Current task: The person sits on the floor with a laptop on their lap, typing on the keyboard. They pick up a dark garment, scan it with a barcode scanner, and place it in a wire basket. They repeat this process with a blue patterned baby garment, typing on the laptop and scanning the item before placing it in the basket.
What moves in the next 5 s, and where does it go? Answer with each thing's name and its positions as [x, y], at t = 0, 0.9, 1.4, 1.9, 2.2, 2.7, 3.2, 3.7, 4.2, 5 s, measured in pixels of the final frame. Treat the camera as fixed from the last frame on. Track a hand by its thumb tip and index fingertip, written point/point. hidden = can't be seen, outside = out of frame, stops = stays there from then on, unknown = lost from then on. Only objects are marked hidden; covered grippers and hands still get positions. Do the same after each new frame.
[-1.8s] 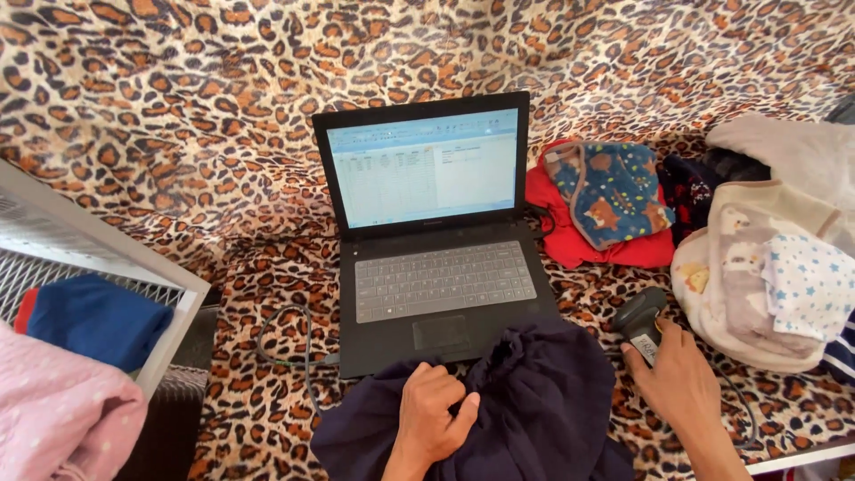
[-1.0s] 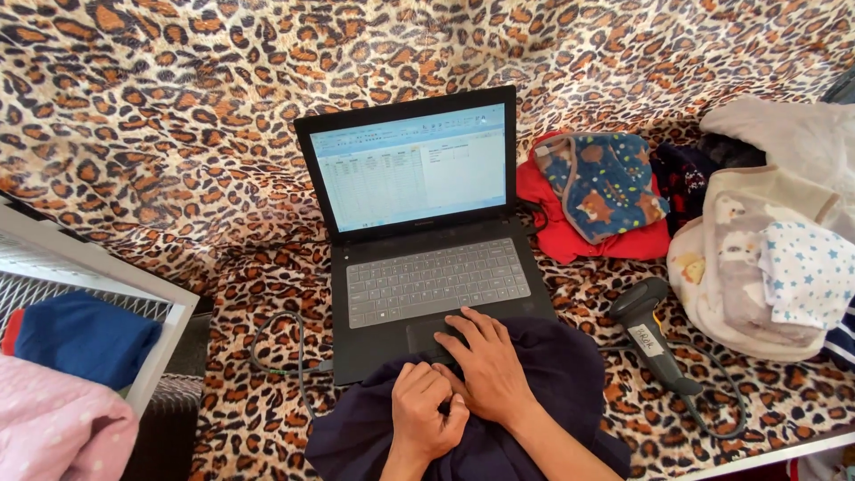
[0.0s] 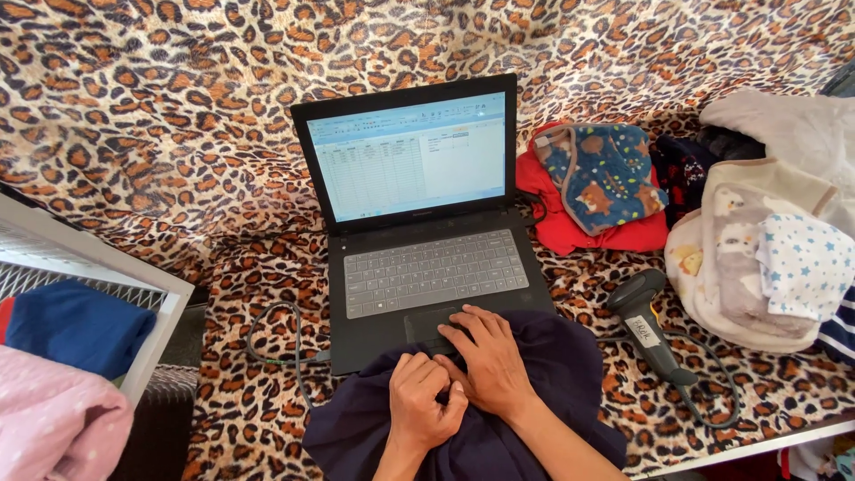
dark navy garment: [474, 404] [475, 405] [474, 407] [473, 409] [473, 409] [468, 412] [469, 418] [469, 420] [475, 417] [463, 418]
left hand: [455, 380]/[439, 399] [455, 378]/[439, 400] [455, 377]/[438, 400] [454, 377]/[438, 399] [454, 377]/[437, 400] [450, 373]/[436, 396] [446, 372]/[434, 381] [400, 384]/[396, 373] [369, 371]/[362, 378] [444, 368]/[430, 329]
right hand: [438, 353]/[443, 328] [438, 352]/[444, 325] [438, 352]/[444, 321] [437, 351]/[447, 321] [437, 352]/[444, 326] [445, 353]/[455, 327] [477, 363]/[488, 339] [531, 341]/[528, 336] [544, 349]/[552, 359] [495, 401]/[460, 355]

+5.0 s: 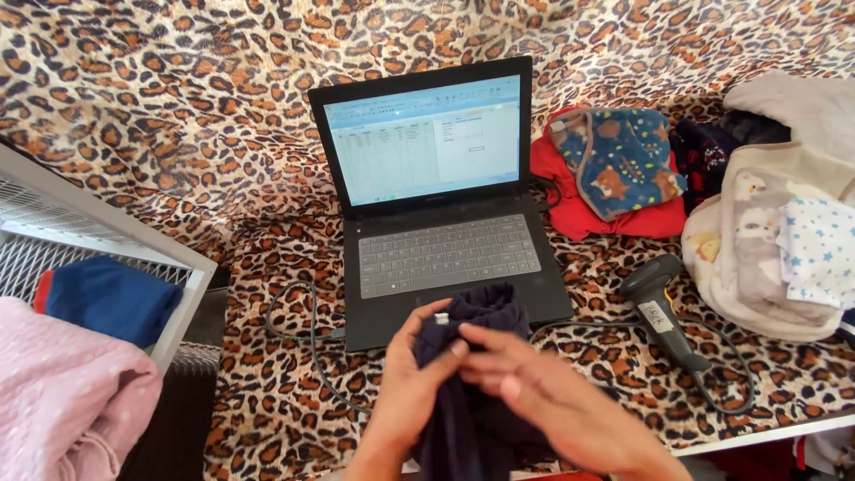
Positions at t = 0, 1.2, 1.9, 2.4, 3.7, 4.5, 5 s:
dark navy garment: [474, 387] [504, 375] [505, 385] [518, 372] [156, 285] [124, 300] [124, 300]
blue bear-patterned baby garment: [617, 160] [617, 160] [617, 160] [617, 160] [617, 160] [617, 163] [646, 152]
left hand: [457, 340]/[445, 304] [474, 368]/[421, 353] [488, 370]/[421, 351] [498, 362]/[452, 330] [106, 317]/outside [629, 240]/[613, 201] [613, 138]/[623, 148]
right hand: [507, 370]/[473, 328] [546, 354]/[592, 332] [533, 367]/[578, 344] [549, 355]/[571, 344] [130, 314]/[133, 276] [610, 212]/[654, 170] [687, 175]/[670, 162]

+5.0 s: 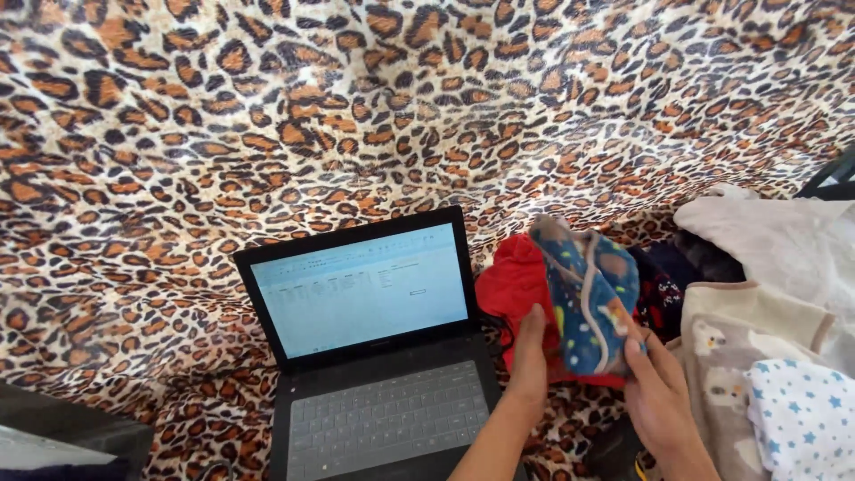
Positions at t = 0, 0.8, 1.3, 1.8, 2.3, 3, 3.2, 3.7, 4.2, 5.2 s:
blue bear-patterned baby garment: [590, 297] outside outside outside outside outside stops
left hand: [539, 309]/[558, 307] outside outside outside outside outside/[322, 471] outside/[323, 470] outside/[324, 471] outside/[327, 466] outside/[334, 463]
right hand: [627, 343]/[613, 316] outside outside outside outside [436, 480]/[453, 448] outside/[451, 446] outside/[451, 442] stops

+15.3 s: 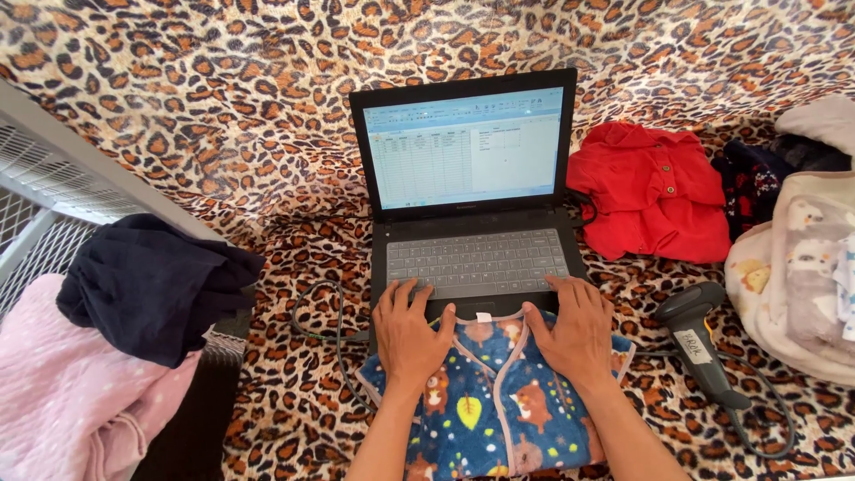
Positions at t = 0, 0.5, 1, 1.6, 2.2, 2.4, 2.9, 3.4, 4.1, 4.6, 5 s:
left hand: [450, 306]/[430, 290] [449, 308]/[431, 292] [460, 310]/[432, 284] [449, 279]/[422, 258] [474, 272]/[449, 243] [470, 272]/[445, 242] [443, 280]/[426, 270] [440, 283]/[423, 275] [442, 285]/[431, 276] [445, 284]/[428, 271] [443, 284]/[428, 279]
right hand: [525, 303]/[548, 279] [524, 304]/[550, 268] [522, 304]/[550, 270] [489, 299]/[503, 272] [485, 281]/[495, 258] [482, 270]/[494, 241] [479, 271]/[497, 240] [518, 305]/[535, 280] [468, 291]/[483, 262] [481, 294]/[497, 261] [524, 310]/[540, 286]

